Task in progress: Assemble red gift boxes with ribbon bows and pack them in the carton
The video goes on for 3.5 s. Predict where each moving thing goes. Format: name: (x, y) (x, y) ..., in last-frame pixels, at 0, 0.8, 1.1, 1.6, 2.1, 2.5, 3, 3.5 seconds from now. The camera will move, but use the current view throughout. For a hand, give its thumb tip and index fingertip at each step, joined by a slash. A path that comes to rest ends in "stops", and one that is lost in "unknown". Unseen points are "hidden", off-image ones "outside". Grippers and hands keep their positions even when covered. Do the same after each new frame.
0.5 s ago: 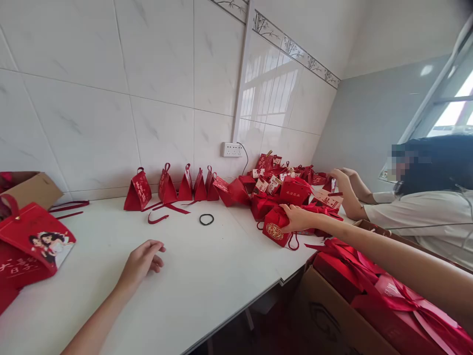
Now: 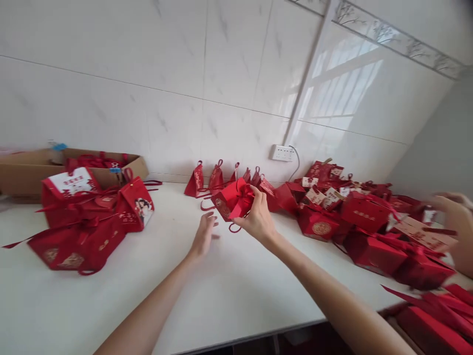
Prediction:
red gift box with ribbon bow: (234, 200) (220, 217) (221, 219) (217, 220) (221, 220) (223, 222) (222, 221) (228, 219)
left hand: (214, 213)/(215, 213) (223, 223)/(217, 216) (221, 222)/(211, 203) (221, 220)/(202, 204) (224, 222)/(206, 207) (225, 223)/(208, 207) (226, 224)/(208, 207) (223, 222)/(213, 219)
right hand: (233, 217)/(247, 186) (234, 212)/(238, 214) (234, 212)/(239, 214) (232, 219)/(236, 222) (218, 246)/(222, 258) (214, 247)/(217, 261) (230, 226)/(238, 240) (240, 217)/(243, 226)

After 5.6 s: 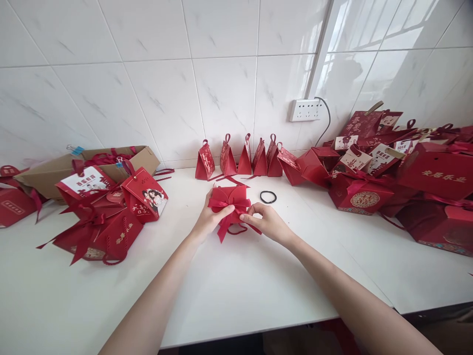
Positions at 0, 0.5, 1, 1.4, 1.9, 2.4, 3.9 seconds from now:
red gift box with ribbon bow: (230, 204) (228, 203) (236, 207) (238, 206) (235, 208) (234, 205) (279, 178)
right hand: (239, 215)/(250, 222) (240, 223)/(255, 228) (255, 195)/(257, 212) (247, 203)/(257, 210) (243, 213)/(258, 216) (247, 208)/(259, 212) (288, 177)/(263, 179)

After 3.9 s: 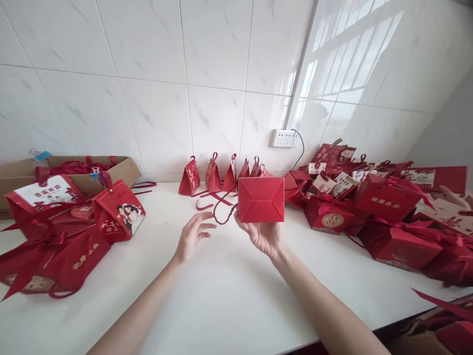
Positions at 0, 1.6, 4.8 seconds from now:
red gift box with ribbon bow: (261, 199) (231, 276) hidden
red gift box with bow and gold lettering: (387, 198) (387, 198) (412, 190)
left hand: (203, 214)/(212, 214) (206, 221)/(216, 227) unknown
right hand: (269, 199)/(247, 199) (270, 253)/(223, 223) (367, 184)/(416, 172)

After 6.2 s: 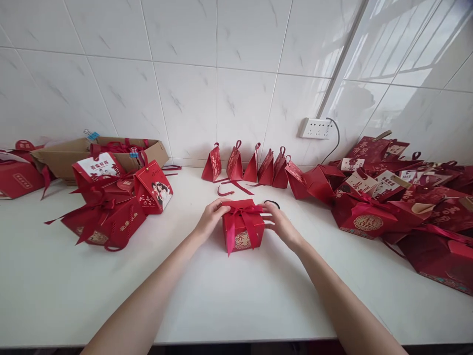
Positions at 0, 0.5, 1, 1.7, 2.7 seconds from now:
red gift box with bow and gold lettering: (242, 225) (242, 220) (245, 212) (246, 209) (246, 208)
left hand: (231, 206)/(234, 205) (230, 200)/(228, 201) (236, 208)/(228, 212) (231, 206)/(228, 207) (251, 225)/(254, 230)
right hand: (265, 203)/(258, 208) (249, 242)/(249, 206) (255, 218)/(261, 203) (265, 209)/(263, 221) (243, 232)/(263, 194)

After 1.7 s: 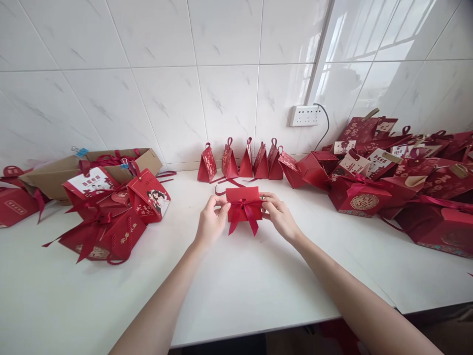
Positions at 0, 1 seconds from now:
left hand: (228, 204)/(225, 205) (248, 219)/(251, 224)
right hand: (262, 202)/(261, 214) (242, 228)/(257, 188)

